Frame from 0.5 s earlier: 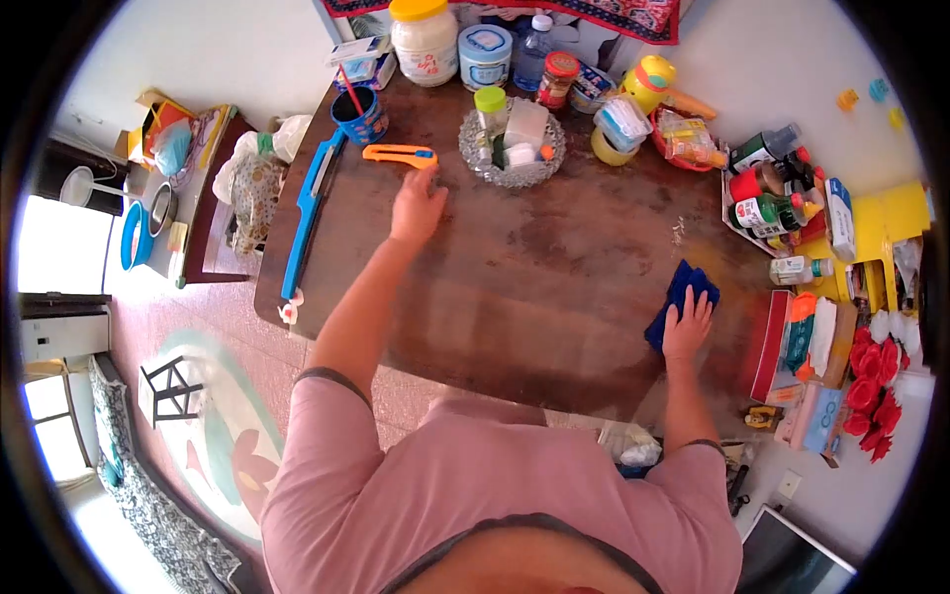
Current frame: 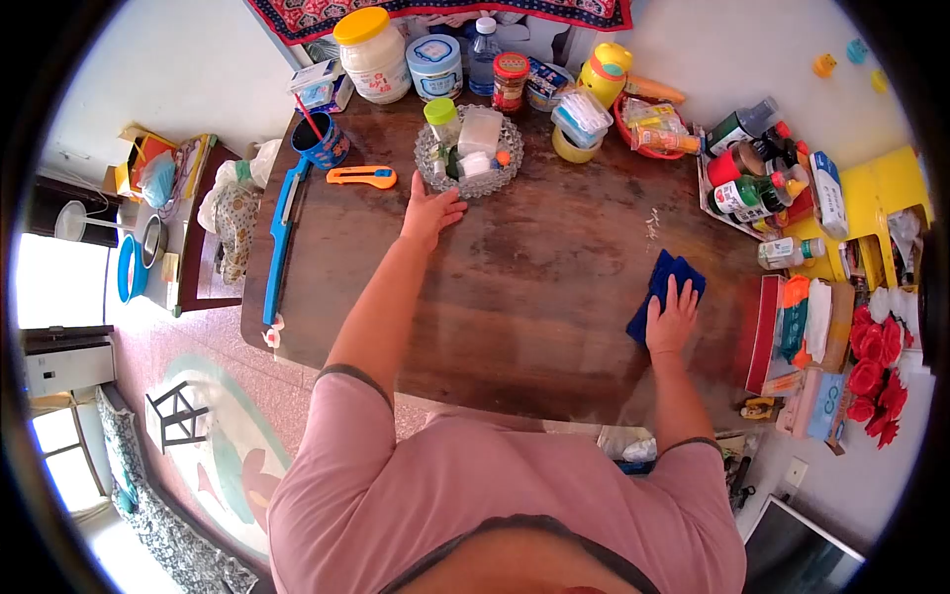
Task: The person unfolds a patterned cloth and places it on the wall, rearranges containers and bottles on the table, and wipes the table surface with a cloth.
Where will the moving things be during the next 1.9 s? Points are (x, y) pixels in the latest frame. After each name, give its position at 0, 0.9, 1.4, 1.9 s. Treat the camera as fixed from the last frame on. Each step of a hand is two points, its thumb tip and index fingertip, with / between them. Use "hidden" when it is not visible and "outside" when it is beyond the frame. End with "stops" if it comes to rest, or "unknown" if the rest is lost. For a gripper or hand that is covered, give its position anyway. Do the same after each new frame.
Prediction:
dark blue wiping cloth: (665, 294) (681, 264) (545, 346) (700, 276)
left hand: (455, 191)/(424, 172) (464, 264)/(460, 241) stops
right hand: (656, 299)/(674, 275) (671, 264)/(686, 242) (539, 366)/(535, 334) (691, 275)/(703, 253)

